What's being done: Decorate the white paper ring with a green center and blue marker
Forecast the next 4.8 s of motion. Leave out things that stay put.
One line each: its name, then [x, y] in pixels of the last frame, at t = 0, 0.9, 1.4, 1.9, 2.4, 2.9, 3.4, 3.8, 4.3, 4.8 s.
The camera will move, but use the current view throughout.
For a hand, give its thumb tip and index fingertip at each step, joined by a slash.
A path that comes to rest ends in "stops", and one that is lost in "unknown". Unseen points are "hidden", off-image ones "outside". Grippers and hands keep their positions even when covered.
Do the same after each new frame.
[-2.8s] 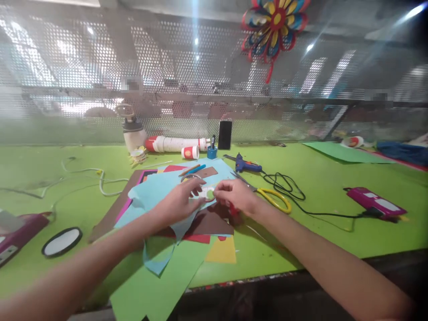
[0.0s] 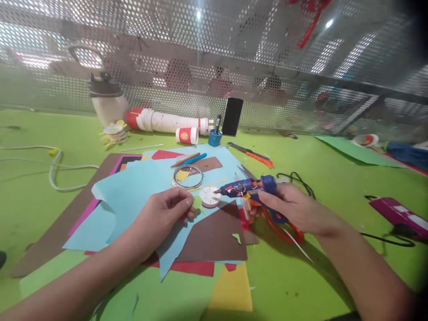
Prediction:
blue hot glue gun: [257, 188] [250, 189] [250, 189] [250, 189] [249, 189] [249, 188] [249, 188] [259, 180] [271, 163] [255, 156]
right hand: [256, 193]/[254, 209] [246, 193]/[247, 211] [246, 192]/[250, 215] [245, 191]/[252, 216] [245, 191]/[254, 216] [245, 191]/[255, 217] [244, 190]/[254, 217] [260, 183]/[260, 207] [263, 168]/[264, 166] [255, 156]/[257, 149]

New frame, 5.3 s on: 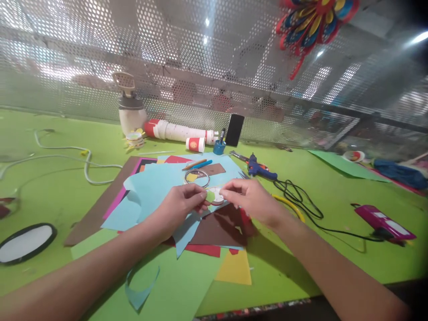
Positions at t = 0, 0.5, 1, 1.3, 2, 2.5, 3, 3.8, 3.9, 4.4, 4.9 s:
small green paper circle: [211, 196] [220, 193] [229, 185] [225, 185] [230, 184] [226, 194] [223, 198] [219, 202] stops
left hand: [212, 193]/[208, 199] [213, 197]/[212, 197] [213, 208]/[214, 181] [218, 203]/[219, 181] [220, 203]/[224, 172] [220, 209]/[223, 179] [222, 208]/[212, 180] [220, 201]/[215, 188] [221, 202]/[215, 189] stops
right hand: [221, 192]/[221, 198] [224, 193]/[227, 197] [230, 181]/[227, 179] [228, 182]/[224, 180] [232, 184]/[234, 188] [230, 197]/[230, 199] [227, 197]/[228, 201] [223, 200]/[225, 206] [223, 201]/[225, 207] stops

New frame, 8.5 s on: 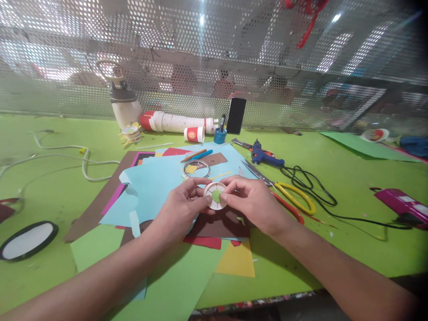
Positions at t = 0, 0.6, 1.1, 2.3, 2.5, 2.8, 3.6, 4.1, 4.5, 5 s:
right hand: [221, 196]/[226, 203] [220, 196]/[225, 204] [220, 196]/[224, 203] [220, 197]/[224, 203] [220, 196]/[225, 204] [220, 197]/[224, 204] [224, 193]/[231, 192] [222, 201]/[223, 181] [221, 201]/[219, 178] [221, 199]/[217, 182]

